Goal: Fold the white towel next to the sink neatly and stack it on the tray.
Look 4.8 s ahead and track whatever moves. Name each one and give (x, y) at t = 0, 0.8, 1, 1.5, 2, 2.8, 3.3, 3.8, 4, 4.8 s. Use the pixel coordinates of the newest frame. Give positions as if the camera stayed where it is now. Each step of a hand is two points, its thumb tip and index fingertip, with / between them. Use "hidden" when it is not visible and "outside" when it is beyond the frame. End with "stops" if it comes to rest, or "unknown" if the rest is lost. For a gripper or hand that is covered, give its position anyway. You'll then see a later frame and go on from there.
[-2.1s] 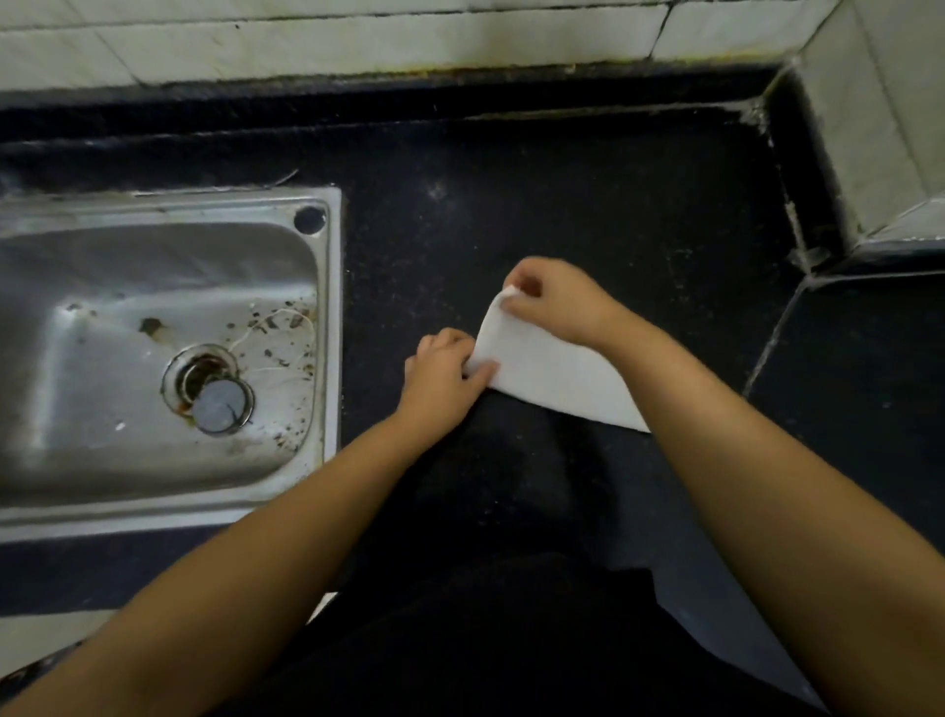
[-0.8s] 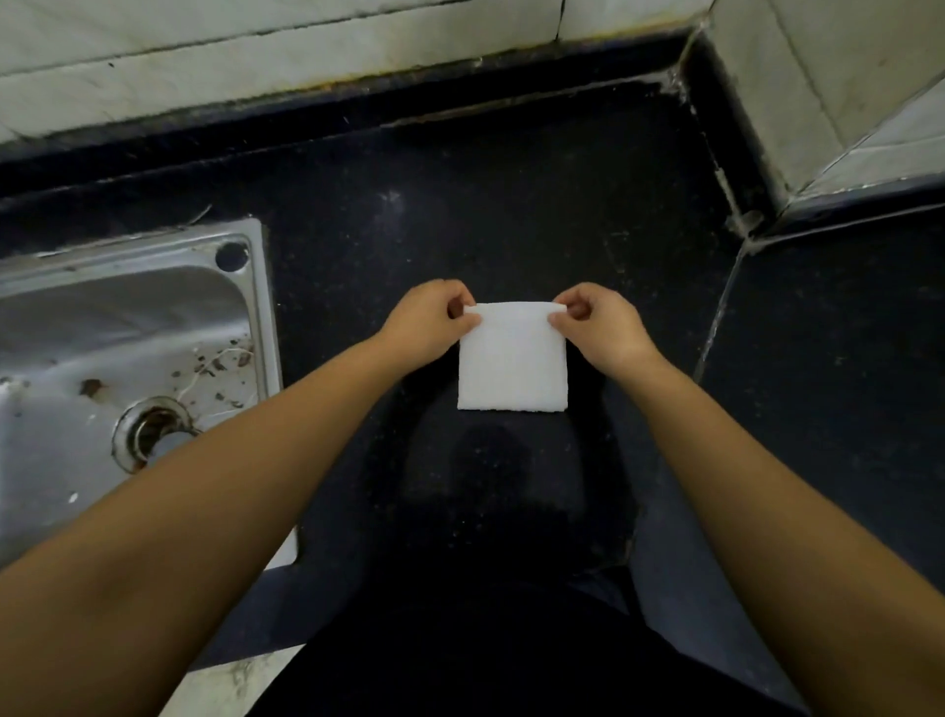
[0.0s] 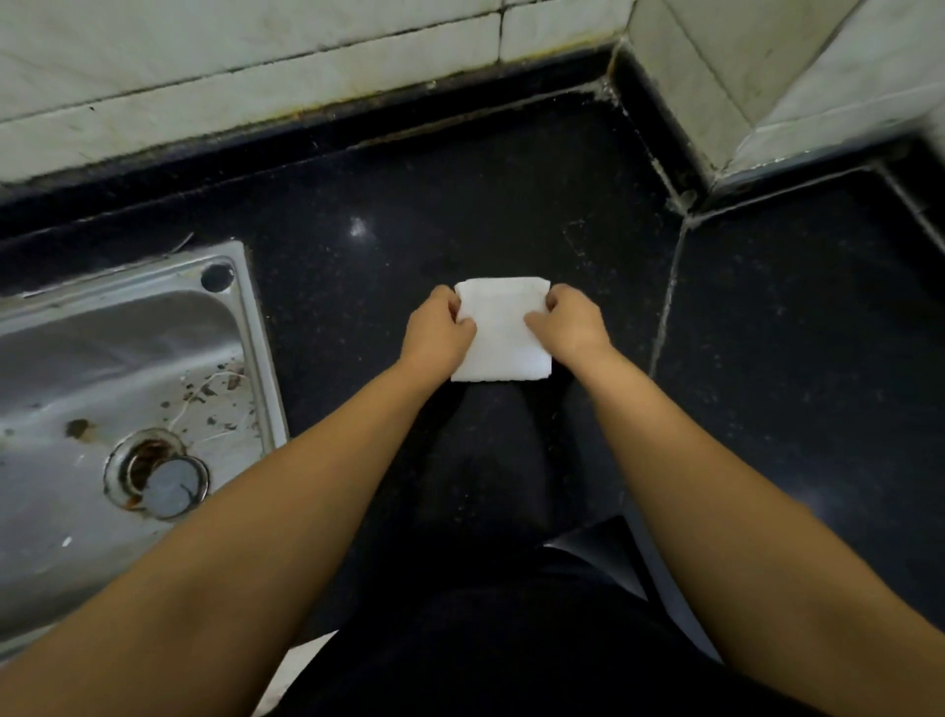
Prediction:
white towel: (502, 328) outside outside outside hidden hidden hidden hidden hidden hidden
left hand: (466, 318)/(460, 315) outside outside outside unknown
right hand: (535, 314)/(536, 313) outside outside outside unknown

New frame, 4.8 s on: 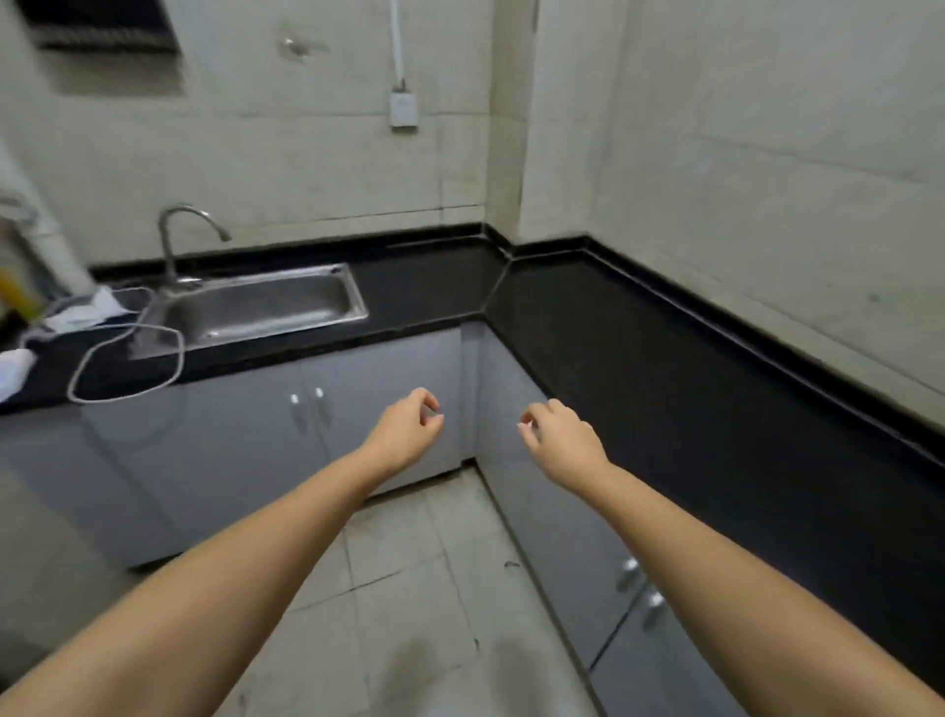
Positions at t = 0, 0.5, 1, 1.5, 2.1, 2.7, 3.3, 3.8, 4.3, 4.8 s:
white towel: (86, 312) (86, 312) (86, 312) (74, 296) (127, 273) (364, 245) (412, 216) (429, 276) stops
left hand: (438, 415)/(435, 413) (241, 371)/(240, 369) (137, 340)/(142, 337) (87, 314)/(88, 314) (133, 278)/(124, 289) (351, 244)/(344, 253) (387, 204)/(390, 210) (405, 292)/(404, 296) (400, 275)/(396, 280) (406, 292)/(389, 292)
right hand: (521, 420)/(526, 417) (322, 346)/(329, 351) (213, 317)/(220, 324) (114, 307)/(117, 304) (166, 266)/(168, 266) (395, 230)/(386, 232) (450, 195)/(446, 196) (466, 283)/(463, 285) (458, 267)/(456, 270) (404, 281)/(402, 277)

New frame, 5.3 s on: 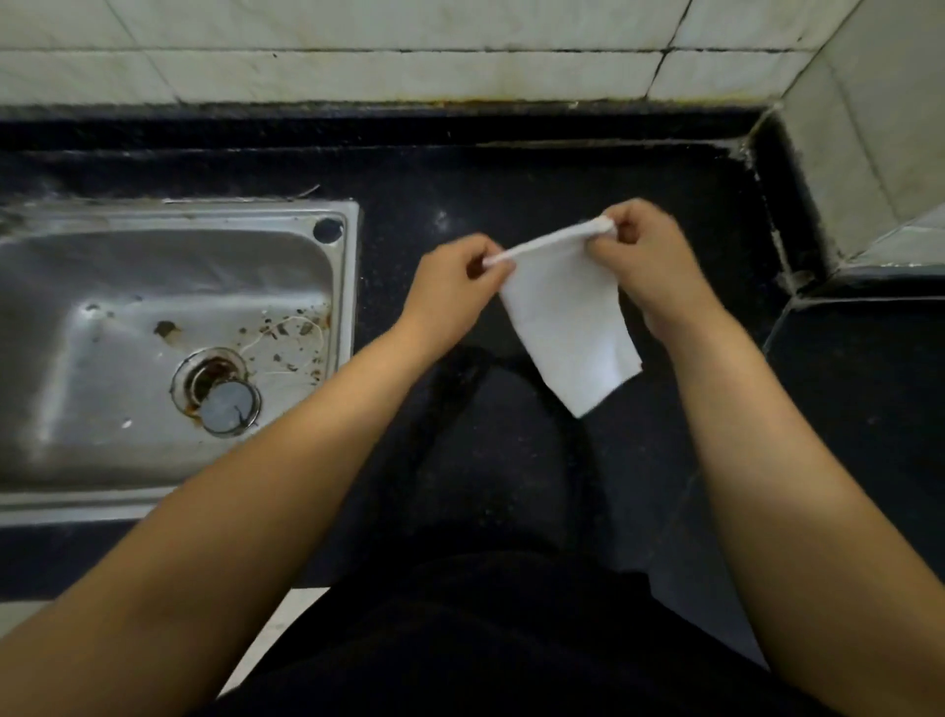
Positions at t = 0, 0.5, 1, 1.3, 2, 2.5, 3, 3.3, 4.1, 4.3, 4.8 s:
white towel: (569, 315) (544, 367) (546, 356) (539, 351) (537, 351) (534, 352) (548, 362) (563, 446) outside hidden hidden
left hand: (505, 262)/(504, 271) (506, 413)/(507, 413) (521, 316)/(521, 320) (508, 305)/(504, 313) (496, 357)/(476, 353) (501, 319)/(488, 321) (501, 354)/(507, 343) (521, 411)/(526, 408) outside unknown
right hand: (587, 242)/(589, 229) (588, 427)/(583, 420) (569, 326)/(568, 336) (576, 312)/(572, 304) (576, 372)/(591, 344) (569, 339)/(579, 336) (576, 343)/(574, 335) (609, 441)/(604, 438) outside unknown

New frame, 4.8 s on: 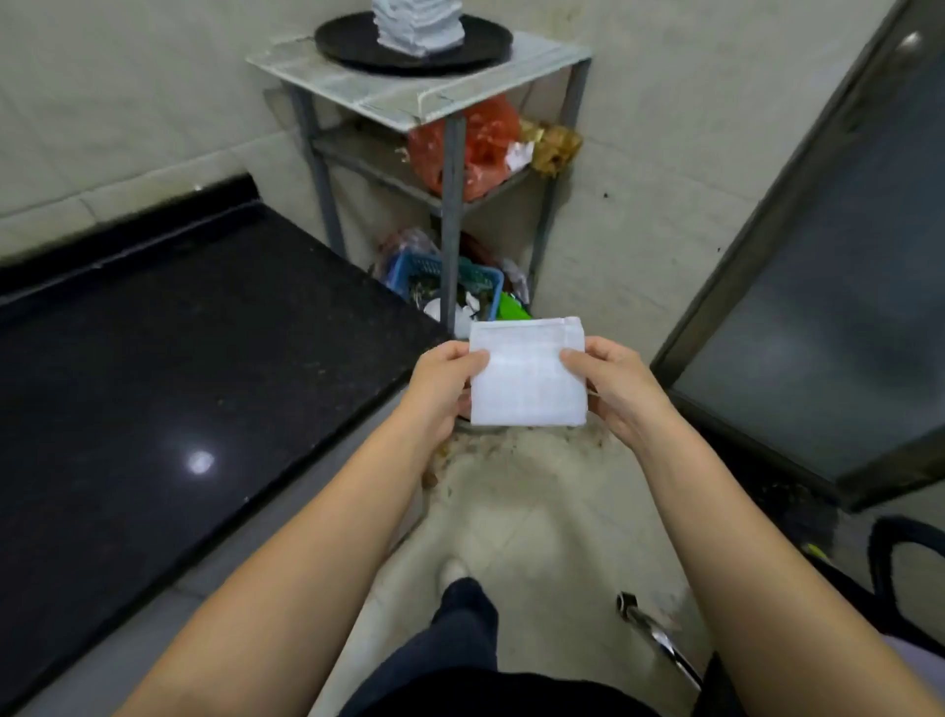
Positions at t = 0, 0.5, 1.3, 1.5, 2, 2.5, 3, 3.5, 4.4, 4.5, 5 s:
white towel: (527, 373) (491, 54) outside outside stops
left hand: (487, 358)/(487, 360) (452, 34)/(457, 36) outside outside outside outside outside outside/(382, 23) outside outside outside
right hand: (561, 354)/(558, 351) (515, 33)/(511, 28) outside outside outside outside outside outside (467, 3)/(467, 23) (463, 5)/(474, 14) outside/(478, 12)

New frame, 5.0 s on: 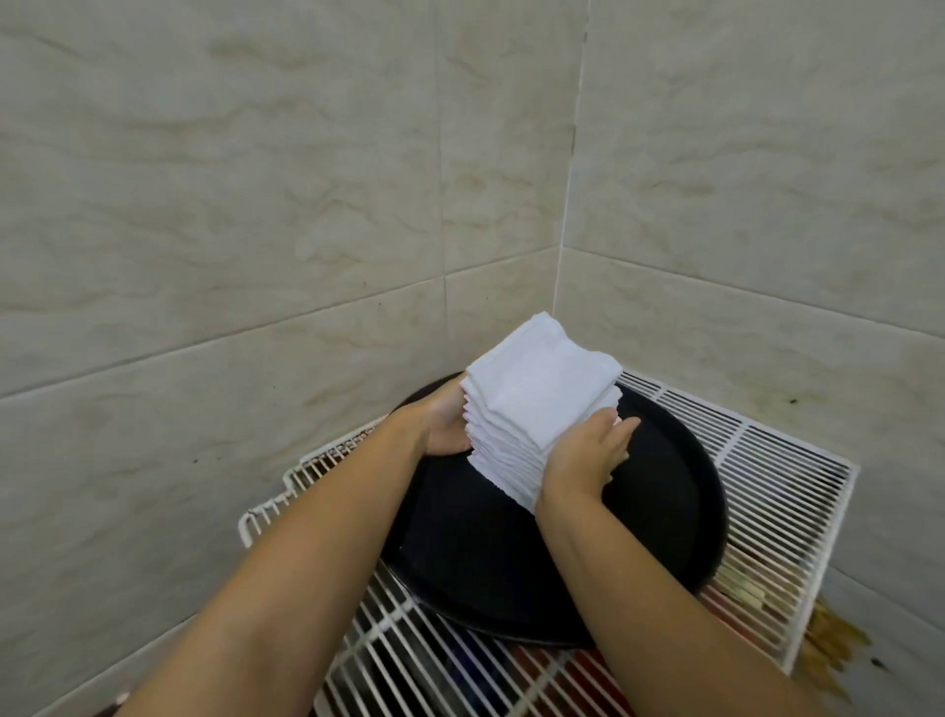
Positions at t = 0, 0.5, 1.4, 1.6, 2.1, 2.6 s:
left hand: (495, 379)/(522, 405) (467, 367)/(509, 390) (491, 400)/(540, 404) (521, 382)/(566, 402) (465, 414)/(529, 426) (490, 412)/(543, 426)
right hand: (613, 415)/(638, 417) (593, 427)/(622, 425) (557, 342)/(520, 391) (561, 351)/(529, 396) (571, 360)/(523, 387) (571, 368)/(532, 397)

